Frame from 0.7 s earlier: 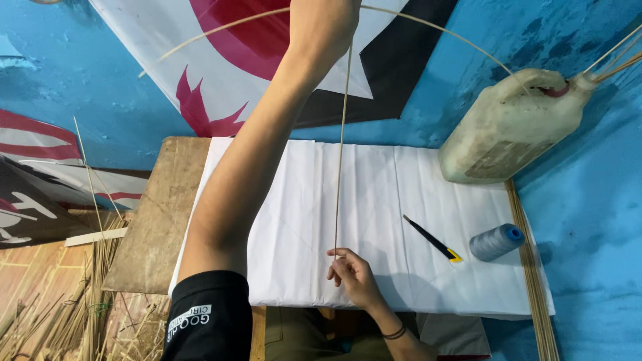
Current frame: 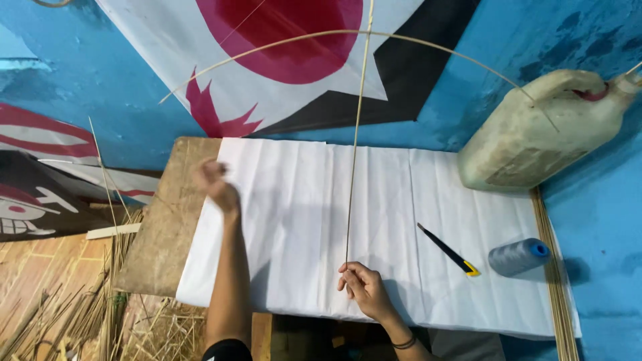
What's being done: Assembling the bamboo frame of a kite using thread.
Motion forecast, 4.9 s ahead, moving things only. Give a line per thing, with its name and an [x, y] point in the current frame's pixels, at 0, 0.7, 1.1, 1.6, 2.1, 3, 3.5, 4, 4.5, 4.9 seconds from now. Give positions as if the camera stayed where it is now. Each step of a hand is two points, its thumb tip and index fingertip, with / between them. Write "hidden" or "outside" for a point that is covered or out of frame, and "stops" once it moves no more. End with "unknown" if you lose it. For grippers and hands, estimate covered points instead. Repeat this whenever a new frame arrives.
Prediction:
bamboo kite frame with curved crossbar: [359, 108] [365, 126] [358, 124] [349, 119] [331, 112] [341, 118] [261, 126] [4, 228] [44, 167] [78, 165]
left hand: [217, 166]/[214, 162] [286, 164]/[285, 165] [288, 165]/[287, 166] [279, 160]/[275, 153] [231, 92]/[217, 72] [280, 56]/[303, 37] [256, 178]/[229, 150] [15, 253]/[24, 248] [34, 188]/[41, 186] [68, 195]/[76, 194]
right hand: [347, 272]/[340, 273] [347, 273]/[341, 273] [346, 274]/[339, 275] [347, 272]/[341, 272] [341, 270]/[334, 269] [343, 275]/[335, 275] [298, 299]/[293, 295] [304, 291]/[303, 275] [309, 279]/[311, 266] [309, 273]/[310, 262]

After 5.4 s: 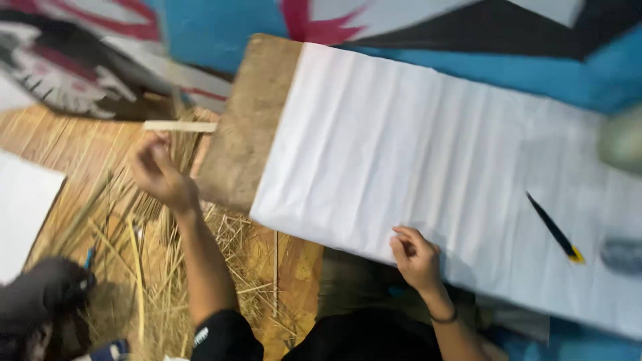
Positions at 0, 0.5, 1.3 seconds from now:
left hand: [159, 145]/[160, 138] [507, 186]/[517, 182] [496, 183]/[495, 180]
right hand: [392, 238]/[395, 228] [509, 265]/[515, 262] outside

